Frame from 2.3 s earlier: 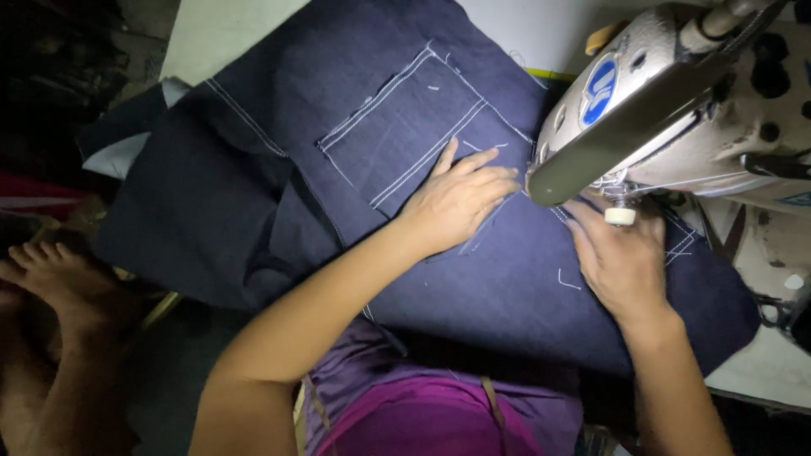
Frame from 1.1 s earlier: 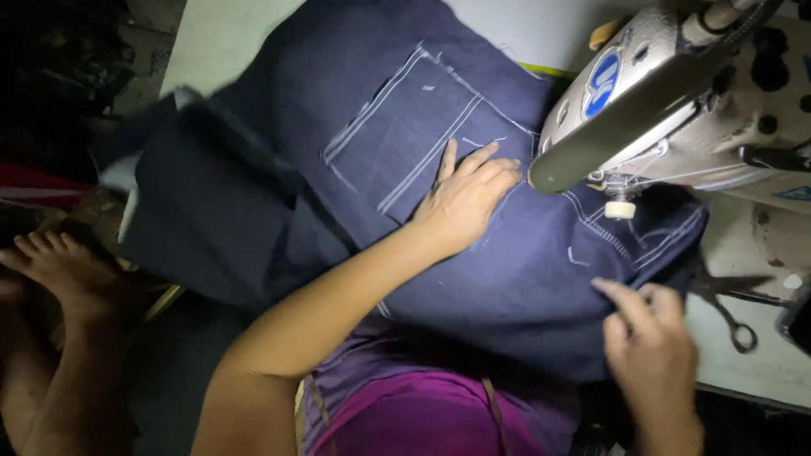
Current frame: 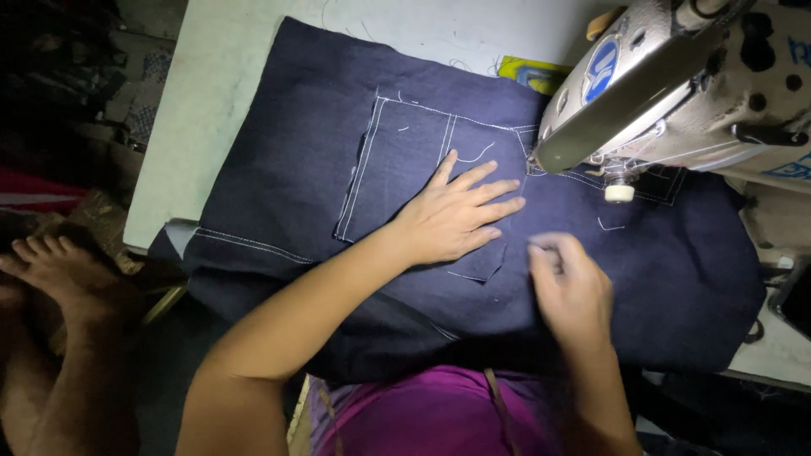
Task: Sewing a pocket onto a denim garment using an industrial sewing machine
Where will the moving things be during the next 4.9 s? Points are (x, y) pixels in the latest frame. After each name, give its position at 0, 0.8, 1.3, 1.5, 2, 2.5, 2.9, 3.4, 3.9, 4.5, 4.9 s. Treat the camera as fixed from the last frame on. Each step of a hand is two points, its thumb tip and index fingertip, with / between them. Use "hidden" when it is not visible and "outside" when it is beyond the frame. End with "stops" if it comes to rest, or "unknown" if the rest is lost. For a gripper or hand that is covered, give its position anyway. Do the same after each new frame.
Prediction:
dark blue denim garment with white-stitched pocket: (475, 215) (487, 209) (470, 227) (467, 227) (466, 226) (479, 220) (480, 218) (483, 216) (482, 218) (480, 208) (486, 175)
left hand: (497, 232)/(523, 202) (515, 211)/(533, 177) (383, 221)/(375, 164) (360, 217)/(374, 157) (373, 225)/(394, 215) (499, 198)/(516, 170) (500, 214)/(514, 191) (505, 257)/(496, 241) (494, 258)/(494, 258) (496, 246)/(504, 233) (501, 214)/(509, 201)
right hand: (528, 250)/(529, 239) (568, 232)/(575, 199) (517, 290)/(518, 274) (476, 355)/(480, 338) (551, 295)/(547, 284) (515, 227)/(535, 209) (512, 228)/(528, 215) (520, 246)/(517, 240) (517, 240)/(518, 236) (548, 263)/(532, 238) (550, 224)/(536, 204)

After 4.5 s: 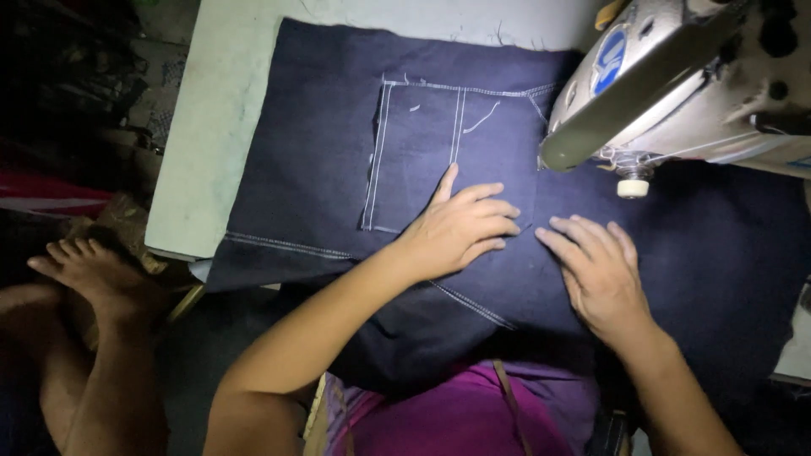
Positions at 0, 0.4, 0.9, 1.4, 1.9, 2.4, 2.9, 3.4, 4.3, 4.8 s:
dark blue denim garment with white-stitched pocket: (489, 205) (496, 172) (499, 149) (499, 145) (500, 149) (498, 185) (498, 181) (493, 178) stops
left hand: (505, 244)/(514, 230) (510, 211)/(519, 198) (514, 179)/(524, 167) (512, 176)/(523, 167) (450, 134)/(484, 117) (389, 197)/(403, 191) (461, 135)/(454, 94) (489, 169)/(509, 155) (502, 208)/(510, 206) (517, 216)/(505, 206)
right hand: (560, 260)/(543, 234) (562, 221)/(547, 200) (569, 187)/(560, 167) (595, 351)/(583, 360) (514, 356)/(525, 373) (755, 326)/(789, 308) (542, 246)/(535, 216) (556, 215)/(538, 203) (528, 196)/(531, 186) (533, 203)/(533, 199)

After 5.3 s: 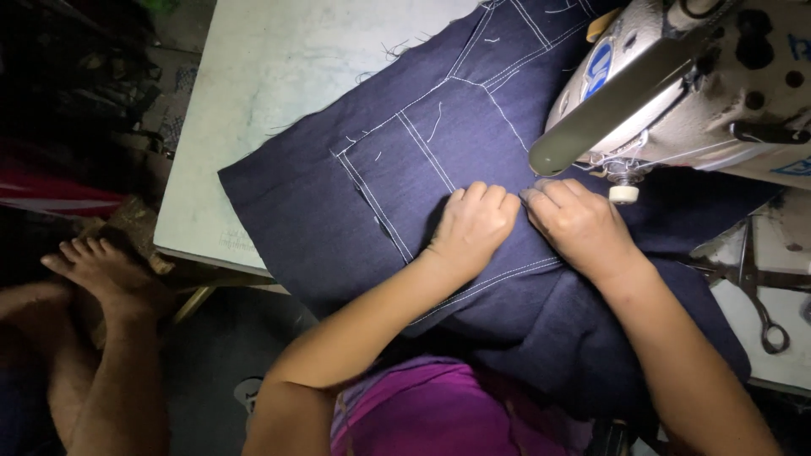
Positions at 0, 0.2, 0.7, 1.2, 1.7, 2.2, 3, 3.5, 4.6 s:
dark blue denim garment with white-stitched pocket: (489, 182) (489, 183) (488, 190) (487, 185) (492, 159) (491, 161) (508, 198) (510, 189) (494, 183)
left hand: (506, 209)/(504, 214) (508, 219)/(506, 222) (513, 224)/(521, 203) (512, 221)/(525, 200) (517, 190)/(529, 172) (515, 189)/(527, 169) (530, 246)/(538, 209) (476, 196)/(470, 148) (518, 254)/(537, 218)
right hand: (531, 204)/(533, 200) (534, 218)/(528, 211) (545, 256)/(539, 225) (552, 228)/(544, 205) (558, 200)/(563, 178) (626, 355)/(725, 318) (732, 173)/(764, 148) (534, 284)/(540, 287) (550, 281)/(545, 261)

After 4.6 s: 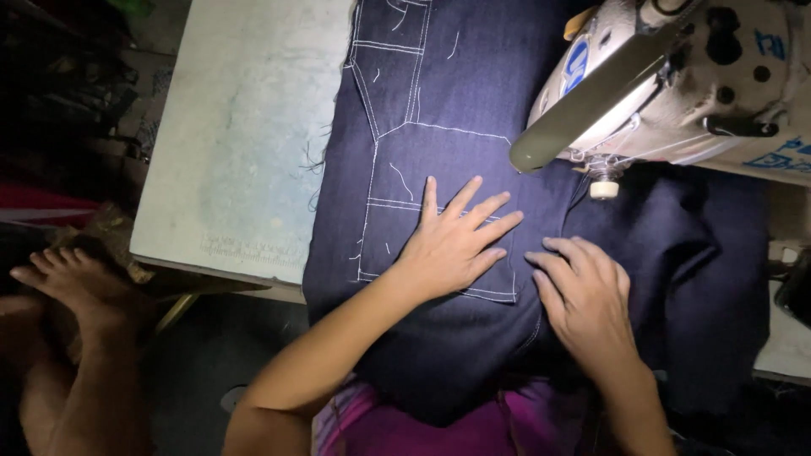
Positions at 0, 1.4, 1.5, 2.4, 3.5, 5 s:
dark blue denim garment with white-stitched pocket: (479, 184) (479, 157) (482, 158) (486, 129) (482, 131) (529, 133)
left hand: (504, 254)/(522, 217) (491, 219)/(511, 185) (492, 226)/(510, 197) (497, 215)/(520, 197) (482, 230)/(495, 229) (506, 241)/(521, 235)
right hand: (536, 279)/(531, 260) (501, 251)/(517, 234) (505, 252)/(514, 239) (600, 233)/(618, 210) (641, 277)/(634, 263) outside

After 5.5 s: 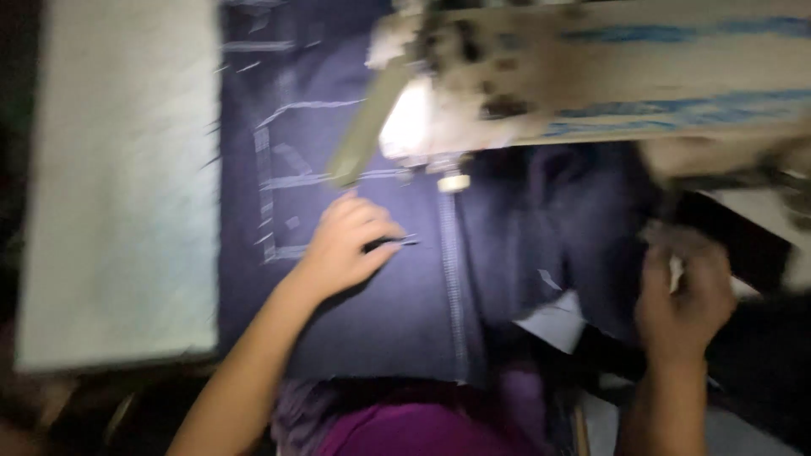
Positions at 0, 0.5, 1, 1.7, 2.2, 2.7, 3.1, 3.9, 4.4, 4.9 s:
dark blue denim garment with white-stitched pocket: (367, 152) (340, 153) (342, 152) (343, 152) (344, 150) (345, 152) (343, 153) (345, 149) (342, 119) (337, 98)
left hand: (397, 246)/(399, 239) (337, 215)/(354, 195) (368, 234)/(372, 226) (380, 244)/(376, 238) (376, 243)/(375, 241) (315, 206)/(330, 198) (372, 248)/(370, 243) (362, 238)/(390, 233) (362, 206)/(382, 203) (356, 176)/(375, 178)
right hand: (654, 248)/(646, 237) (377, 237)/(396, 207) (397, 234)/(399, 223) (420, 228)/(403, 224) (392, 229)/(389, 225) (412, 240)/(393, 239) (402, 241)/(392, 238) (429, 276)/(416, 260) (421, 243)/(411, 225) (423, 214)/(417, 202)

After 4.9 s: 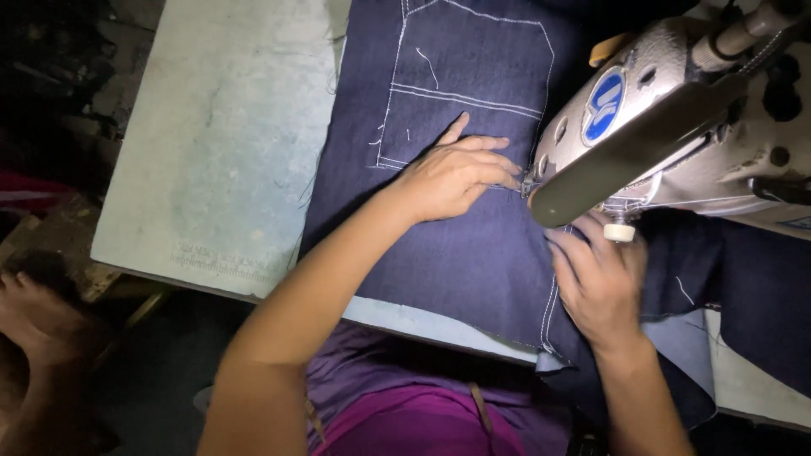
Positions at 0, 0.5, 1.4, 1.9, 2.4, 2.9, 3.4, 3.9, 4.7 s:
dark blue denim garment with white-stitched pocket: (509, 86) (508, 84) (395, 199) (402, 199) (402, 197) (399, 196) (448, 265) (508, 287) (515, 244)
left hand: (492, 178)/(511, 186) (428, 108)/(449, 88) (485, 277)/(486, 251) (501, 299)/(522, 244) (494, 297)/(518, 243) (451, 136)/(457, 94) (441, 248)/(404, 198) (480, 265)/(504, 234) (476, 272)/(499, 249)
right hand: (555, 246)/(554, 231) (630, 365)/(690, 342) unknown

